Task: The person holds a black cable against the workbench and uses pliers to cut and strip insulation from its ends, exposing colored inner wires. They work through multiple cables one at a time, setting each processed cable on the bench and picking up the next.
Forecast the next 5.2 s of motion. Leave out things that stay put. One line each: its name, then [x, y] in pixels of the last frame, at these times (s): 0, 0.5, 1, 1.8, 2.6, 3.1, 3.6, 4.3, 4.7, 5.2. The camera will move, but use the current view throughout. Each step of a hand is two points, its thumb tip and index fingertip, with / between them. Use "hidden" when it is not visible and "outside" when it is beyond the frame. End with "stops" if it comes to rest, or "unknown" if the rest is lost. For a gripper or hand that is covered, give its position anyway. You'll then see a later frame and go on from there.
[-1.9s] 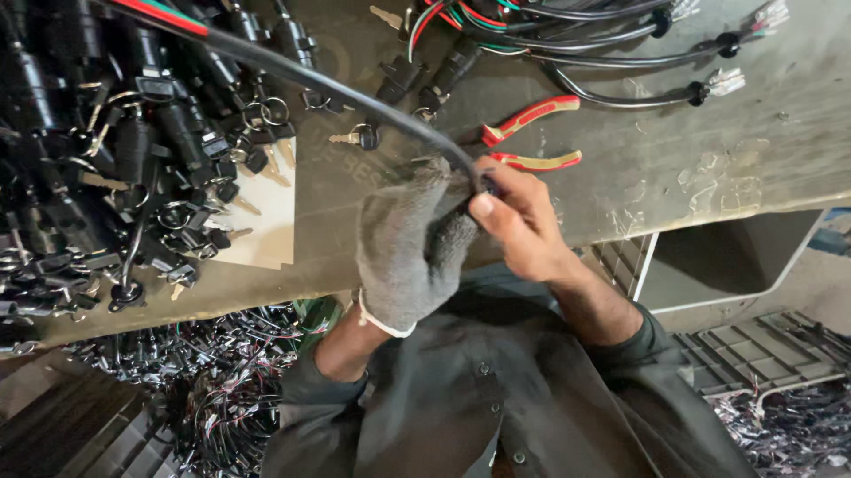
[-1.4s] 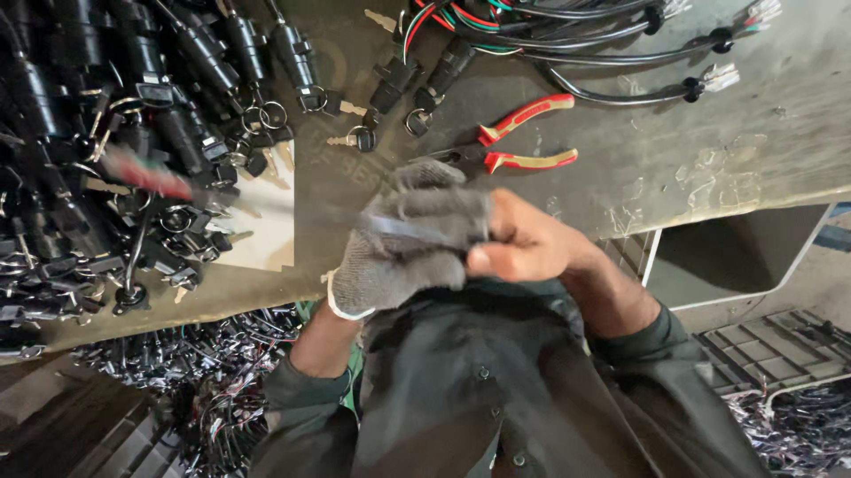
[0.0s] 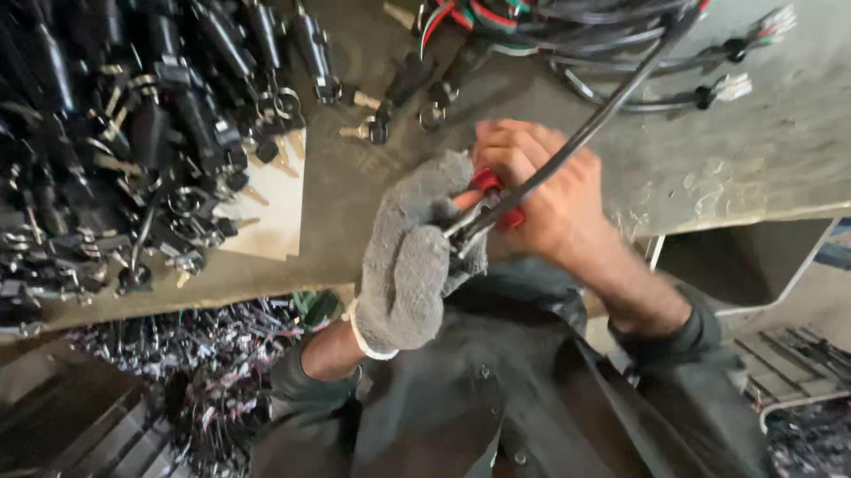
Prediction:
red and yellow pliers: [495, 202] [495, 206] [513, 217] [504, 221] [512, 227] [507, 189] [536, 142] stops
black cable with key switch: [539, 179] [497, 157] [526, 165] [542, 211] [556, 221] [506, 168] hidden hidden hidden hidden
black cable with key switch: [439, 16] [439, 16] [439, 16] [439, 16] [439, 16] [439, 16] [459, 4] [482, 165] [373, 318] [401, 242]
left hand: [445, 233]/[456, 177] [478, 252]/[440, 172] [461, 224]/[441, 189] [484, 286]/[495, 194] [491, 300]/[500, 195] [450, 247]/[430, 162] [361, 153]/[290, 71] [462, 250]/[472, 226] [444, 196]/[464, 169] [193, 215]/[267, 158]
right hand: [463, 200]/[491, 168] [490, 211]/[486, 179] [496, 206]/[509, 190] [437, 200]/[481, 186] [450, 205]/[488, 193] [483, 177]/[513, 143] [524, 32]/outside [553, 159]/[522, 128] [468, 308]/[448, 281] [426, 251]/[441, 231]

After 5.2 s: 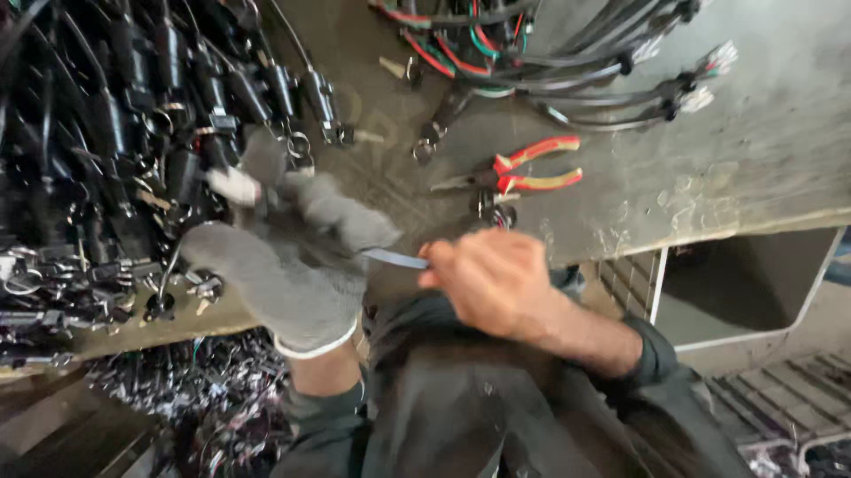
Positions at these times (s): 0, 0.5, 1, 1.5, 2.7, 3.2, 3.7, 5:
red and yellow pliers: [516, 170] [516, 170] [516, 170] [516, 170] [516, 170] [504, 183] [519, 215] [493, 231]
black cable with key switch: [399, 260] [483, 284] [443, 211] [368, 236] [370, 274] [371, 156] [500, 184] [496, 175]
left hand: [216, 241]/[282, 191] [542, 369]/[554, 355] [423, 222]/[454, 206] [442, 248]/[409, 207] [471, 286]/[476, 264] [398, 210]/[416, 182] [437, 257]/[454, 208] [445, 240]/[427, 208]
right hand: [427, 274]/[439, 255] [666, 322]/[601, 303] [651, 151]/[614, 126] [471, 238]/[466, 202] [481, 290]/[440, 252] [461, 242]/[491, 160] [498, 240]/[496, 208] [493, 239]/[500, 218]

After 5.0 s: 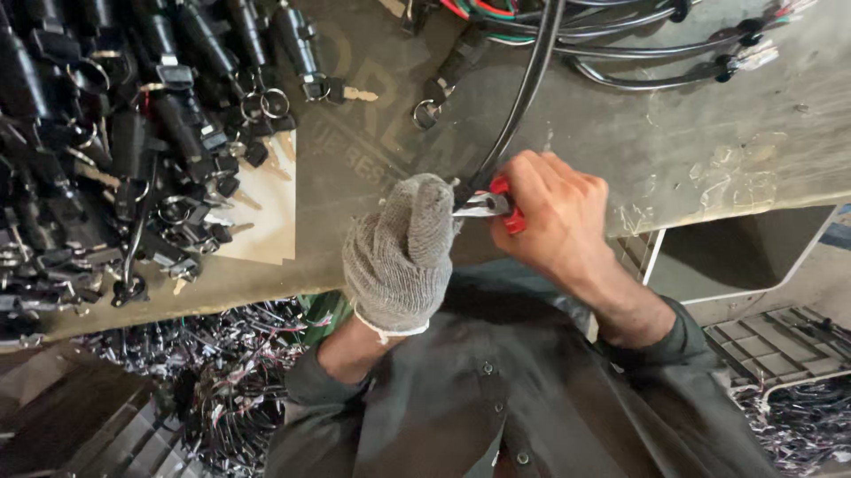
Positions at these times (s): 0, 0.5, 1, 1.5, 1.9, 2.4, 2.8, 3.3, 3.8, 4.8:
red and yellow pliers: [500, 204] [495, 219] [488, 178] [527, 123] stops
black cable with key switch: [505, 139] [533, 170] [424, 189] hidden hidden hidden hidden hidden hidden hidden
black cable with key switch: hidden hidden hidden hidden [488, 155] [387, 358] [356, 216] [576, 281] [382, 202] [371, 162]
left hand: [445, 210]/[426, 178] [473, 275]/[463, 190] [432, 205]/[393, 139] [349, 122]/[270, 45] [436, 233]/[459, 226] [386, 204]/[422, 202] [384, 250]/[418, 229] [530, 288]/[531, 257] [448, 207]/[434, 174] [470, 218]/[444, 172]
right hand: [497, 207]/[507, 187] [461, 219]/[484, 188] [469, 188]/[493, 143] unknown

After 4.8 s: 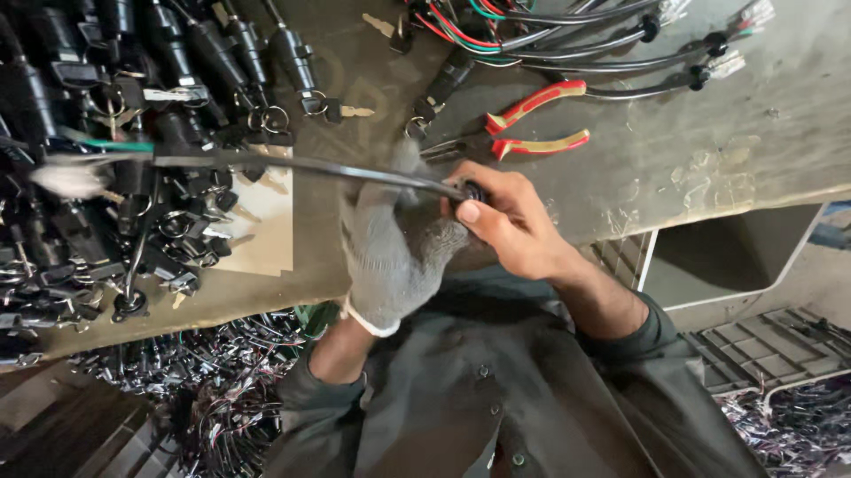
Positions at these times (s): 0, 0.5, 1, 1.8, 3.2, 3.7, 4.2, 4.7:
red and yellow pliers: [513, 130] [513, 130] [513, 130] [486, 207] [485, 235] [490, 225] [473, 173] [489, 154]
black cable with key switch: [366, 174] [391, 266] [390, 121] [511, 172] [498, 161] [536, 207] [267, 170] hidden
left hand: [463, 226]/[436, 181] [467, 292]/[476, 248] [426, 199]/[432, 168] [436, 261]/[438, 188] [445, 238]/[427, 200] [466, 296]/[477, 216] [328, 190]/[275, 165] [424, 208]/[346, 105]
right hand: [466, 216]/[451, 209] [467, 258]/[427, 227] [449, 211]/[473, 138] [461, 207]/[483, 183] [464, 238]/[484, 210] [430, 227]/[478, 201] [452, 196]/[476, 132] [577, 96]/[550, 63]

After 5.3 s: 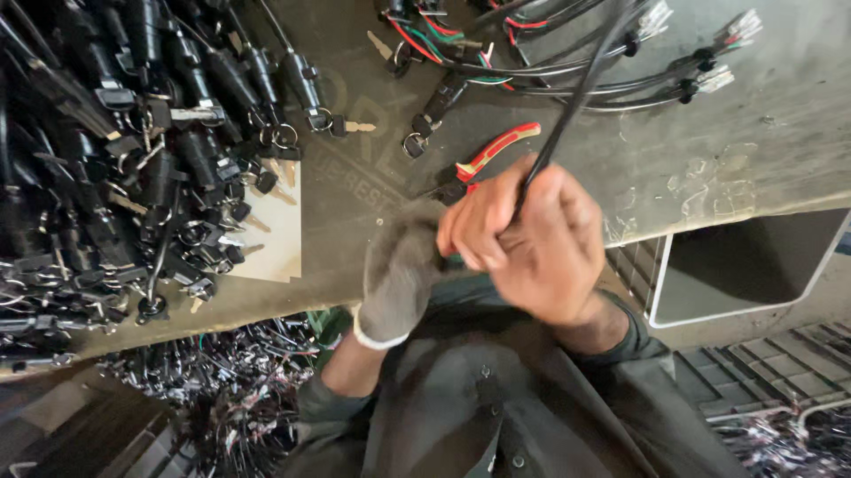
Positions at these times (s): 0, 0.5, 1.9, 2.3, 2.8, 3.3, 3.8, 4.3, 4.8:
black cable with key switch: [535, 173] [398, 271] [353, 209] [353, 252] [349, 239] [371, 167] [368, 202] [382, 157] [428, 148]
left hand: [438, 247]/[456, 224] [353, 255]/[355, 205] [431, 222]/[420, 194] [454, 248]/[429, 226] [457, 235]/[431, 211] [436, 230]/[435, 192] [471, 257]/[473, 203] [468, 229]/[467, 193] [430, 219]/[434, 194]
right hand: [532, 228]/[477, 245] [416, 282]/[431, 265] [457, 229]/[448, 189] [469, 228]/[456, 193] [470, 229]/[453, 193] [465, 220]/[452, 191] [469, 241]/[440, 223] [478, 228]/[474, 194] [477, 202]/[506, 142]

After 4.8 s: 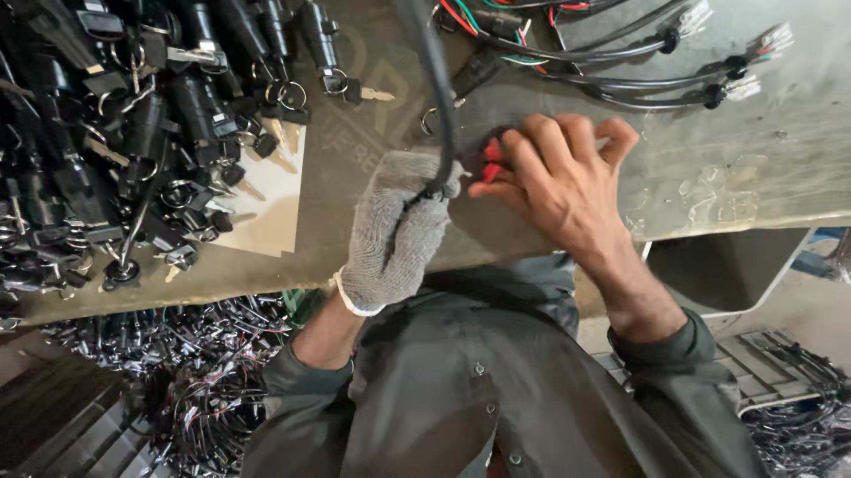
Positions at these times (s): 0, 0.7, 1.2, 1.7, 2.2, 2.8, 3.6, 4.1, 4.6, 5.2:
red and yellow pliers: [495, 162] [497, 211] [495, 212] [500, 218] [504, 220] [525, 147] stops
black cable with key switch: [445, 126] [526, 172] [486, 161] [520, 153] [538, 189] [84, 98] outside stops
black cable with key switch: hidden hidden hidden hidden hidden hidden [533, 163] [410, 322] [384, 198] [586, 271]
left hand: [434, 203]/[441, 177] [437, 247]/[446, 175] [475, 254]/[433, 180] [436, 220]/[434, 186] [462, 287]/[480, 206] [195, 130]/[90, 96] [457, 232]/[462, 198] [463, 205]/[483, 179] [406, 224]/[427, 189] [527, 291]/[536, 266]
right hand: [479, 190]/[516, 130] [452, 202]/[495, 180] [479, 219]/[494, 184] [488, 225]/[505, 200] [436, 209]/[483, 190] [493, 128]/[519, 72] [582, 152]/[613, 118] [450, 350]/[435, 339] [450, 225]/[477, 220] outside/[781, 222]

